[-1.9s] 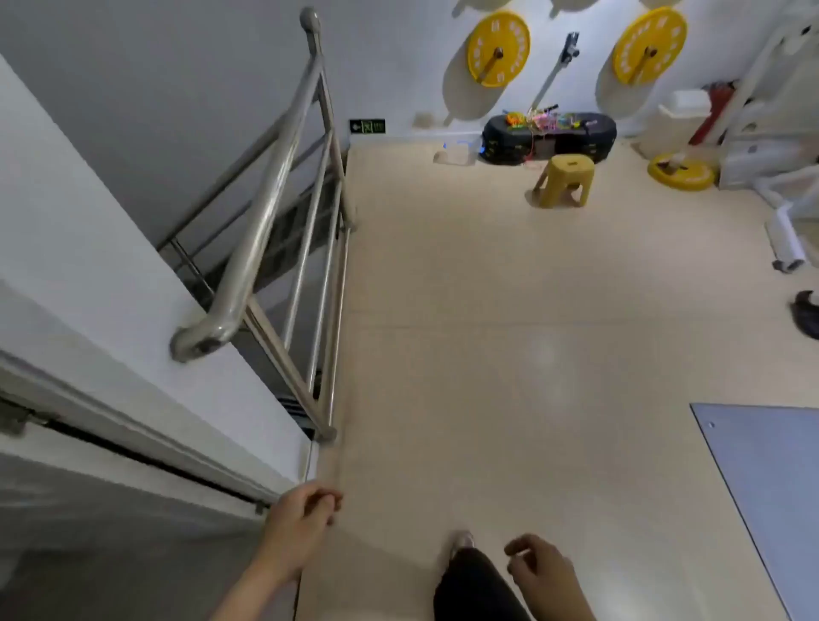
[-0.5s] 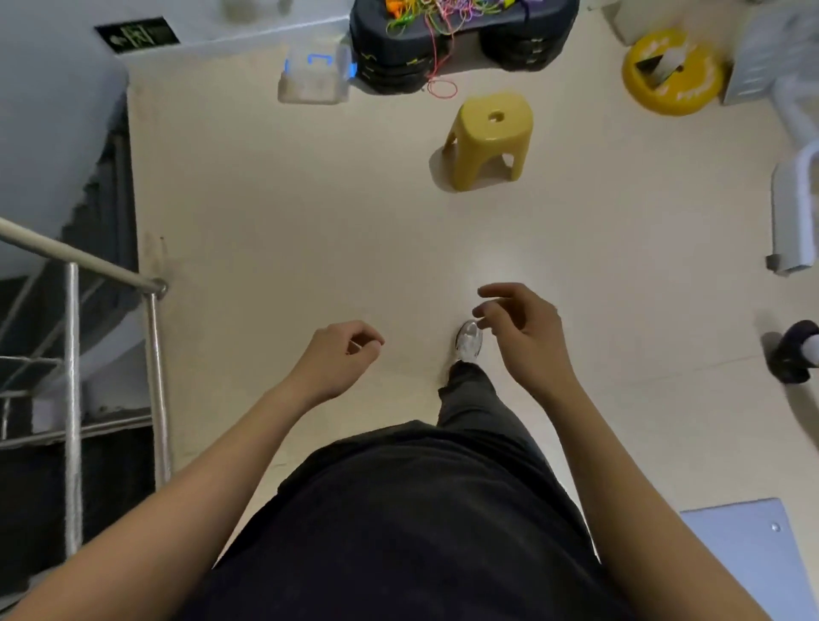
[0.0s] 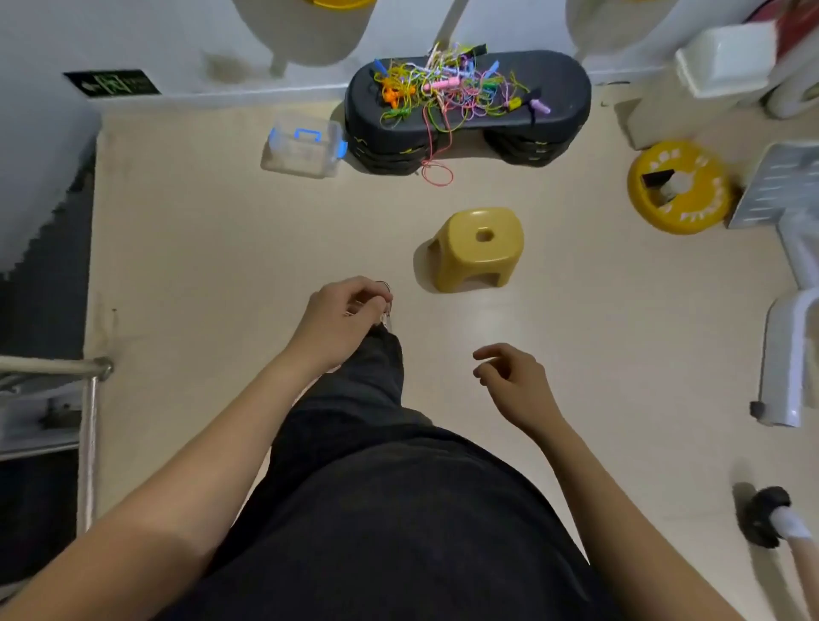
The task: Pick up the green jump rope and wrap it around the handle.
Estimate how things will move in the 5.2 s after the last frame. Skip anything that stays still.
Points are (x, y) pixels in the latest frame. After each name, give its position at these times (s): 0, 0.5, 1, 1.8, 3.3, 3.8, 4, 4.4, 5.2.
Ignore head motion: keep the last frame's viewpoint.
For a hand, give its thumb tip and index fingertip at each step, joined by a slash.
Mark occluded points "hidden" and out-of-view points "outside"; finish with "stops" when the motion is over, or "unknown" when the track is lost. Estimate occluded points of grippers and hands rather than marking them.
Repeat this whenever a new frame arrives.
green jump rope with purple handles: (525, 100) (525, 100) (525, 100) (525, 100) (517, 90) (529, 75) (532, 55) (531, 72) (483, 54)
left hand: (381, 301)/(394, 302) (408, 64)/(419, 62) outside (460, 38)/(464, 39) (483, 92)/(483, 84) (485, 89)/(480, 87) (481, 89)/(474, 92) (475, 82)/(471, 79) (484, 33)/(478, 49)
right hand: (486, 369)/(473, 358) (488, 59)/(476, 56) outside (485, 34)/(481, 37) (532, 105)/(537, 93) (531, 59)/(526, 64) (543, 35)/(535, 29) (526, 46)/(529, 58) (486, 65)/(486, 59)

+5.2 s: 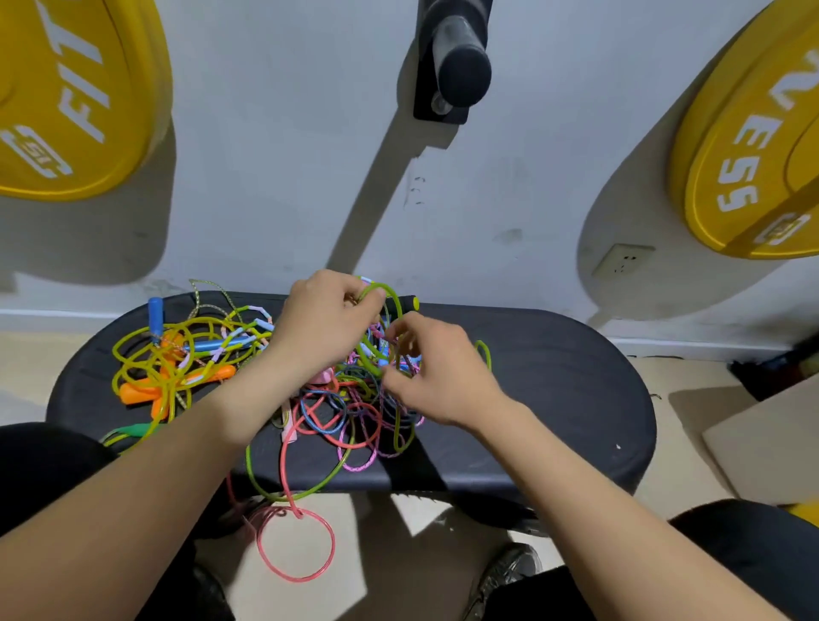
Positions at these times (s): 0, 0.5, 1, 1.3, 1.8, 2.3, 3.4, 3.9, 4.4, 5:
green jump rope with purple handles: (394, 320) (402, 331) (428, 324) (430, 308) (418, 338) (411, 317) (376, 302) (362, 319) (300, 322) (304, 321)
pink jump rope with black-and-yellow handles: (477, 401) (477, 401) (477, 401) (433, 376) (426, 374) (426, 374) (407, 386) (428, 379) (492, 397) (503, 412)
left hand: (380, 287)/(363, 322) (360, 291)/(369, 302) (309, 309)/(298, 338) (424, 365)/(421, 301) (383, 301)/(390, 307) (334, 283)/(343, 288) (377, 310)/(371, 327) (310, 273)/(320, 290) (269, 246)/(287, 259) (271, 259)/(282, 269)
right hand: (384, 368)/(389, 346) (371, 376)/(381, 361) (432, 290)/(414, 289) (438, 253)/(422, 232) (460, 324)/(450, 317) (438, 265)/(442, 295) (402, 354)/(424, 367) (453, 318)/(451, 344) (516, 333)/(504, 330) (383, 336)/(383, 356)

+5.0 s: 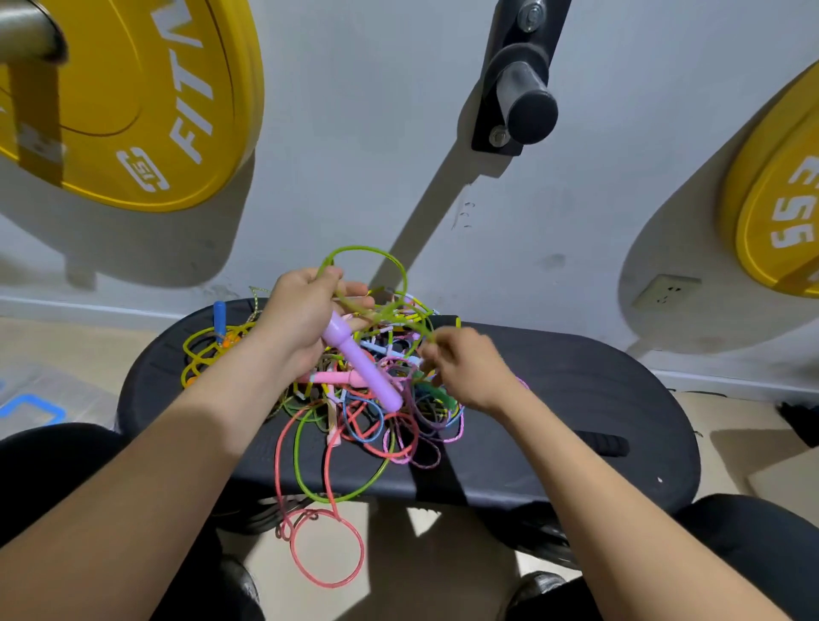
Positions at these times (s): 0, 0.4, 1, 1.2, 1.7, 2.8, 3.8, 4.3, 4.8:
green jump rope with purple handles: (361, 330) (420, 310) (413, 343) (403, 336) (425, 369) (438, 287) (468, 277) (480, 252) (461, 282)
left hand: (339, 272)/(349, 281) (353, 339)/(334, 311) (343, 372)/(345, 367) (366, 329)/(387, 325) (424, 347)/(433, 349) (414, 176)/(443, 200) (483, 212)/(491, 230) (460, 200)/(481, 269) (457, 246)/(465, 251)
right hand: (433, 350)/(432, 369) (506, 257)/(477, 277) (517, 377)/(517, 359) (483, 393)/(482, 359) (452, 367)/(419, 343) (447, 345)/(433, 330) (474, 326)/(460, 306) (542, 178)/(526, 183) (539, 258)/(526, 256)

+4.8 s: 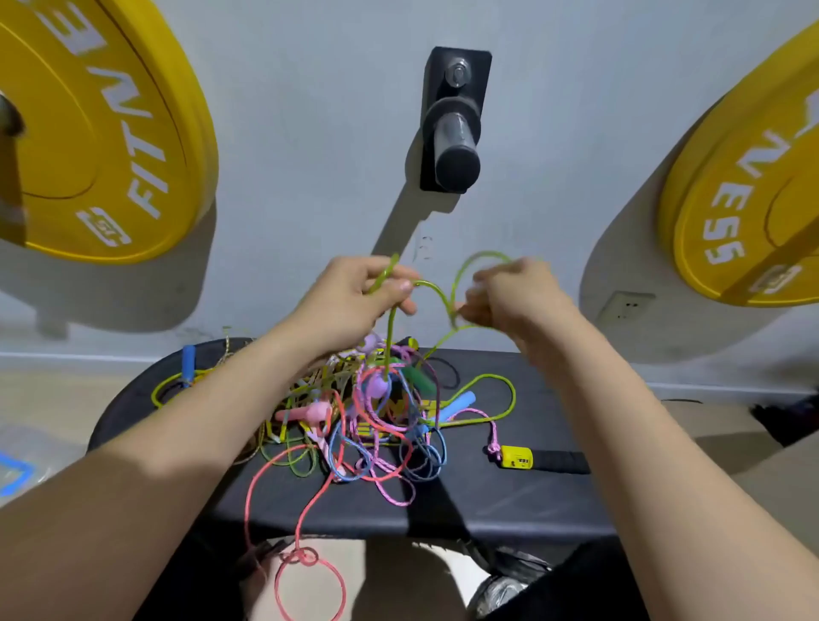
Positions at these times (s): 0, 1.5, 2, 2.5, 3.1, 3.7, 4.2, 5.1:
green jump rope with purple handles: (409, 320) (367, 318) (378, 354) (382, 303) (386, 310) (395, 289) (394, 267) (386, 300)
left hand: (401, 287)/(411, 290) (394, 298)/(395, 307) (376, 305)/(387, 284) (380, 329)/(368, 315) (408, 344)/(392, 322) (364, 322)/(375, 315) (368, 305)/(370, 313) (371, 341)/(362, 329)
right hand: (480, 293)/(470, 291) (418, 253)/(424, 273) (387, 280)/(404, 310) (396, 258)/(393, 275) (382, 287)/(376, 286) (436, 258)/(412, 263) (445, 247)/(424, 243) (414, 323)/(405, 341)

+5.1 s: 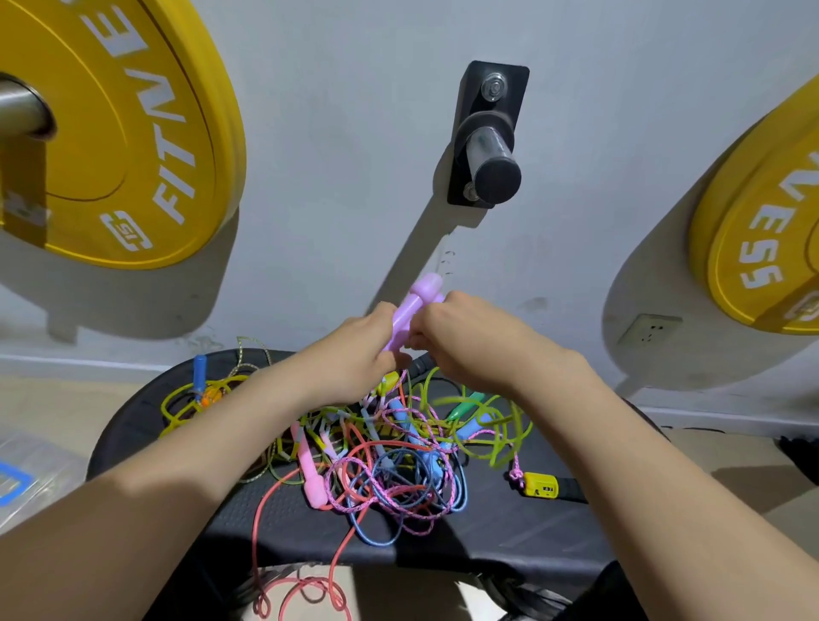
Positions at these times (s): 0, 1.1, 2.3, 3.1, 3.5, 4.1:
green jump rope with purple handles: (416, 314) (436, 376) (367, 254) (420, 365) (440, 370) (397, 317)
left hand: (398, 356)/(389, 343) (406, 387)/(405, 385) (356, 268)/(350, 254) (400, 365)/(419, 346) (413, 376)/(415, 332) (372, 325)/(383, 300)
right hand: (445, 339)/(436, 357) (440, 341)/(450, 328) (378, 333)/(372, 359) (403, 325)/(441, 313) (439, 337)/(440, 334) (400, 384)/(401, 411)

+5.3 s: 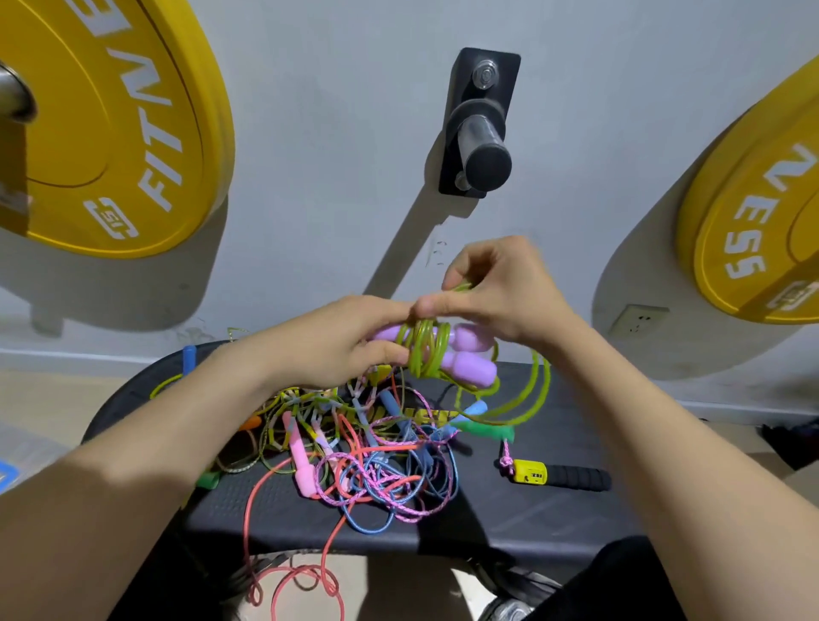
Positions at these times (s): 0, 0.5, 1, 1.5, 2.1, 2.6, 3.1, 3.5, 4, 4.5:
green jump rope with purple handles: (435, 351) (407, 279) (408, 301) (437, 321) (405, 268) (407, 341) (423, 301) (398, 292) (407, 292) (406, 285)
left hand: (406, 353)/(424, 342) (392, 295)/(371, 273) (385, 305)/(398, 271) (403, 337)/(424, 303) (378, 284)/(392, 239) (372, 343)/(408, 319) (453, 333)/(441, 276) (415, 262)/(417, 271) (432, 290)/(434, 280) (433, 274)/(423, 267)
right hand: (418, 305)/(455, 297) (425, 316)/(414, 339) (416, 321)/(425, 342) (441, 275)/(448, 272) (419, 321)/(408, 342) (430, 299)/(443, 319) (443, 281)/(437, 288) (469, 304)/(418, 288) (479, 250)/(468, 238) (473, 217)/(464, 250)

